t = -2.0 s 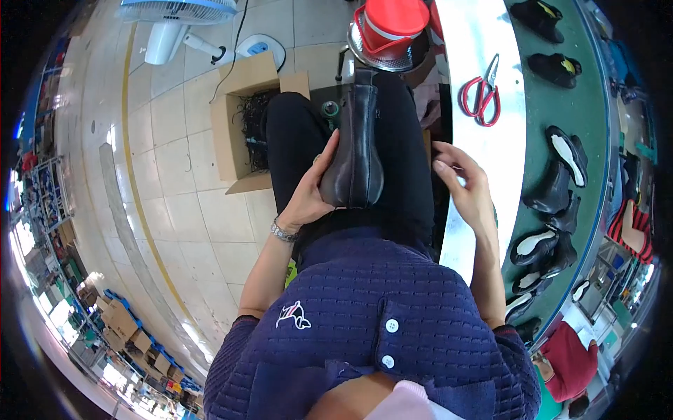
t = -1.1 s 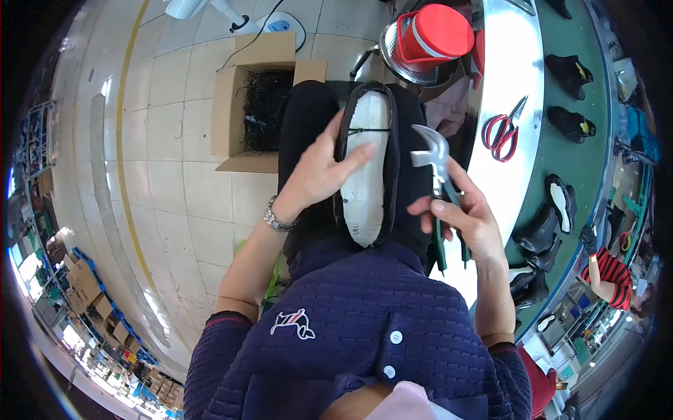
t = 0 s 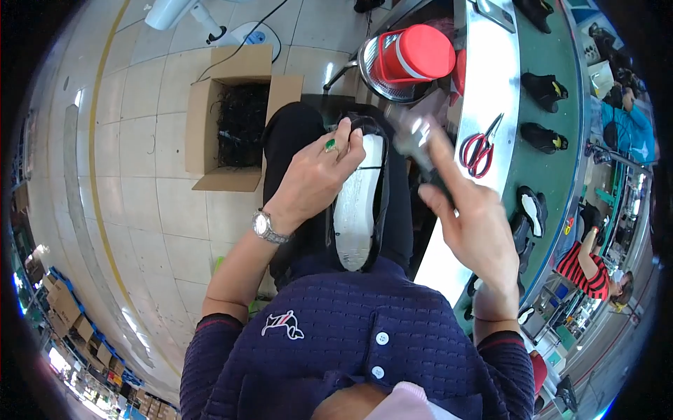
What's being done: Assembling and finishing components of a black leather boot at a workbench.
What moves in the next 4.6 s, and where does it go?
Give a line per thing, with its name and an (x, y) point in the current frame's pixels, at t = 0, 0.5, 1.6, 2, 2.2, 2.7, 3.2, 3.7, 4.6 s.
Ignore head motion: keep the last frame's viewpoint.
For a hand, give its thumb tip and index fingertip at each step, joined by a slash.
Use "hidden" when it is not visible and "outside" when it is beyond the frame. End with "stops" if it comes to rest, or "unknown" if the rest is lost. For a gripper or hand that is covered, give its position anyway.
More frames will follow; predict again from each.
black leather ankle boot: (357, 191) (362, 195) (353, 198) (359, 198) (359, 198) (357, 195) (357, 195) (425, 154) (424, 142)
green-handled lasting pliers: (426, 155) (403, 158) (499, 199) (499, 199) (499, 199) (499, 199) (499, 199) (505, 202) (515, 207)
red-handled scissors: (481, 148) (481, 148) (481, 144) (434, 257) (410, 256) (400, 250) (484, 127) stops
black zip tie: (369, 168) (370, 164) (347, 162) (368, 162) (361, 162) hidden hidden hidden hidden
left hand: (332, 162)/(361, 132) (340, 154)/(359, 136) (333, 155)/(343, 123) (351, 166)/(349, 154) (349, 166)/(344, 164) (320, 150)/(326, 156) (245, 122)/(226, 97) (435, 154)/(438, 125) (417, 163)/(444, 122)
right hand: (429, 186)/(440, 120) (402, 169)/(412, 119) (468, 152)/(481, 155) (452, 281)/(405, 250) (418, 253)/(382, 261) (390, 246)/(384, 260) (477, 142)/(487, 141) (487, 179)/(481, 176) (449, 180)/(459, 150)

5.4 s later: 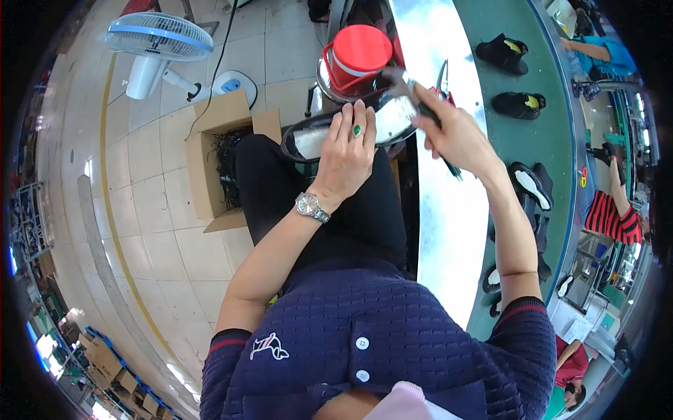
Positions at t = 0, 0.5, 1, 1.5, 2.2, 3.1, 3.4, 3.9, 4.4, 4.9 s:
black leather ankle boot: (352, 128) (353, 126) (354, 131) (350, 125) (355, 125) (307, 203) (313, 200) (310, 205) (312, 204) (305, 206)
green-handled lasting pliers: (424, 113) (377, 114) (334, 114) (293, 136) (296, 132) (235, 255) (257, 243) (231, 252) (164, 256) (175, 259)
left hand: (368, 146)/(373, 109) (371, 143)/(372, 108) (353, 148)/(355, 111) (356, 150)/(350, 114) (333, 162)/(305, 104) (286, 218)/(283, 205) (304, 226)/(292, 195) (304, 190)/(304, 158) (305, 194)/(303, 160) (304, 213)/(303, 160)
right hand: (420, 115)/(423, 81) (406, 126)/(402, 86) (403, 130)/(407, 77) (386, 142)/(372, 89) (354, 150)/(352, 99) (339, 238)/(313, 197) (348, 241)/(311, 210) (349, 232)/(303, 196) (326, 185)/(284, 154) (319, 205)/(281, 169)

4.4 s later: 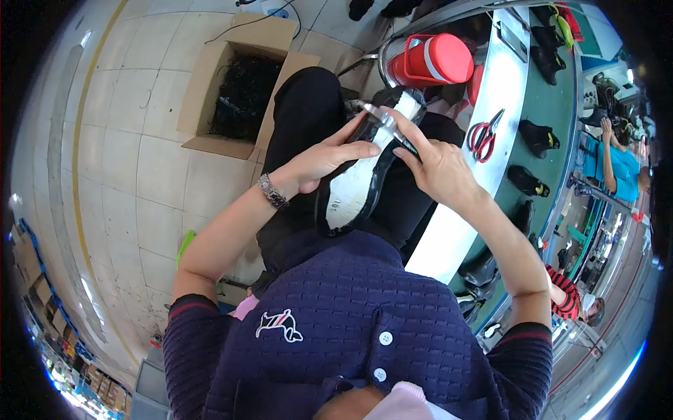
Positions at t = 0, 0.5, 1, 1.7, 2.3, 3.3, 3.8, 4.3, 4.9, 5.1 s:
black leather ankle boot: (368, 163) (363, 161) (369, 161) (371, 164) (366, 161) (368, 158) (383, 138) (368, 162) (373, 170) (373, 167)
green-handled lasting pliers: (394, 131) (400, 140) (385, 181) (371, 193) (355, 175) (378, 171) (470, 194) (428, 219) (422, 225) (423, 218)
left hand: (376, 150)/(365, 117) (371, 168)/(365, 117) (343, 150)/(355, 128) (357, 183)/(349, 136) (335, 179)/(342, 143) (353, 225)/(353, 174) (381, 199)/(370, 112) (397, 158)/(375, 117) (408, 156)/(393, 145) (407, 149)/(396, 138)
right hand: (403, 152)/(394, 104) (394, 167)/(390, 116) (404, 202)/(386, 159) (402, 221)/(379, 176) (385, 199)/(362, 152) (390, 188)/(380, 141) (448, 201)/(443, 182) (411, 209)/(393, 231) (395, 220)/(403, 253) (398, 214)/(410, 235)

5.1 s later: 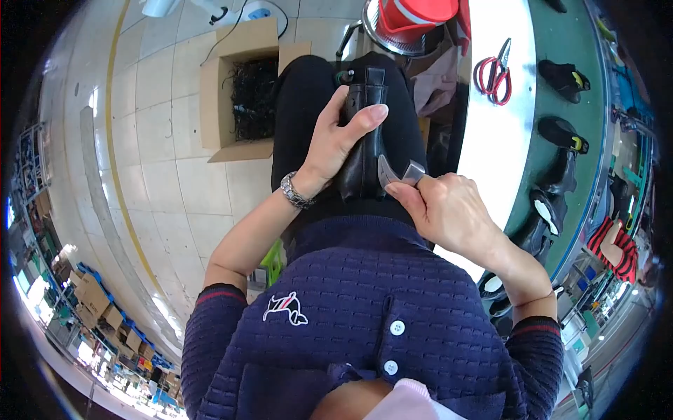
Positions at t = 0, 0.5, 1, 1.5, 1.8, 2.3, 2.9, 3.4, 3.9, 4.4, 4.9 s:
black leather ankle boot: (364, 136) (317, 125) (501, 128) (567, 120) stops
black leather ankle boot: (563, 134) (563, 134) (563, 134) (562, 138) (567, 149) (538, 193) (354, 107) (395, 120) (412, 158) (408, 138) (362, 141)
green-handled lasting pliers: (408, 187) (489, 167) stops
left hand: (382, 108)/(375, 99) (288, 78)/(335, 82) (425, 40)/(459, 64) (412, 55)/(434, 65) (431, 86)/(443, 87) (473, 212)/(520, 133) (352, 183)/(330, 93) (372, 179)/(372, 114) (427, 175)/(398, 124) (409, 144)/(400, 96) (379, 120)/(371, 104)
right hand: (392, 185)/(420, 205) (475, 175)/(487, 158) (523, 190)/(545, 163) (566, 130)/(574, 142) (574, 152)/(571, 157) (612, 167)/(603, 164) (481, 145)/(495, 134) (461, 161)/(445, 141) (439, 186)/(443, 189) (428, 175)/(441, 142) (384, 179)/(391, 117)

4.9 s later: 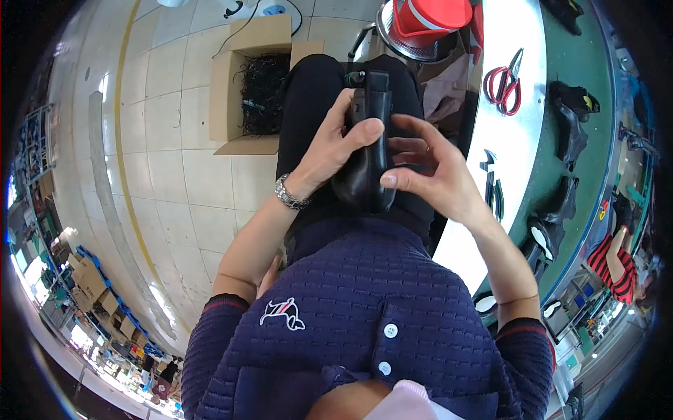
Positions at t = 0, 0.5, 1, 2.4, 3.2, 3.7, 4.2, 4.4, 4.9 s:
black leather ankle boot: (364, 145) (367, 145) (355, 112) (355, 119) (357, 122) (364, 127) (358, 123) (359, 126) (359, 133)
green-handled lasting pliers: (492, 187) (492, 187) (492, 187) (414, 113) (404, 73) (429, 53) (402, 87) (491, 161) (493, 168)
left hand: (381, 125)/(375, 108) (382, 121)/(375, 105) (354, 182)/(336, 108) (344, 67)/(358, 53) (341, 81)/(362, 56) (345, 84)/(363, 62) (339, 73)/(334, 52) (356, 46)/(367, 43) (365, 53)/(371, 37)
right hand: (383, 185)/(394, 123) (376, 177)/(390, 126) (440, 178)/(450, 144) (407, 134)/(411, 86) (413, 97)/(408, 34) (409, 94)/(414, 35) (415, 120)/(406, 62) (480, 164)/(504, 146) (503, 88)/(516, 87)

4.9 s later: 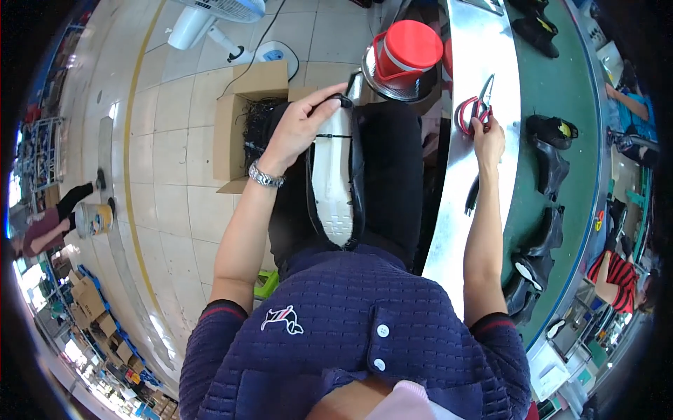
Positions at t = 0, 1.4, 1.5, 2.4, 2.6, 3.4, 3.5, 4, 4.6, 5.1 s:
black leather ankle boot: (334, 173) (337, 185) (337, 185) (387, 150) (400, 125) (391, 125) (396, 128) (389, 122) stops
green-handled lasting pliers: (473, 192) (473, 192) (473, 192) (477, 167) (479, 187) (440, 153) (442, 157) (449, 134) (461, 126) (441, 114)
red-handled scissors: (476, 110) (481, 140) (480, 135) (479, 99) stops
left hand: (338, 103)/(346, 87) (330, 144)/(326, 138) (320, 145)/(317, 138) (405, 169)/(415, 135) (412, 120)/(419, 95) (399, 154)/(409, 99) (400, 156)/(413, 106) (401, 150)/(412, 112) (401, 142)/(408, 107) (404, 137)/(409, 104)
right hand: (478, 119)/(491, 116) (471, 140)/(479, 140) (474, 135)/(483, 134) (465, 180)/(486, 176) (480, 194)/(478, 181) (434, 157)/(437, 137) (433, 166)/(440, 143) (450, 139)/(459, 103) (457, 123)/(466, 94) (442, 129)/(445, 89)

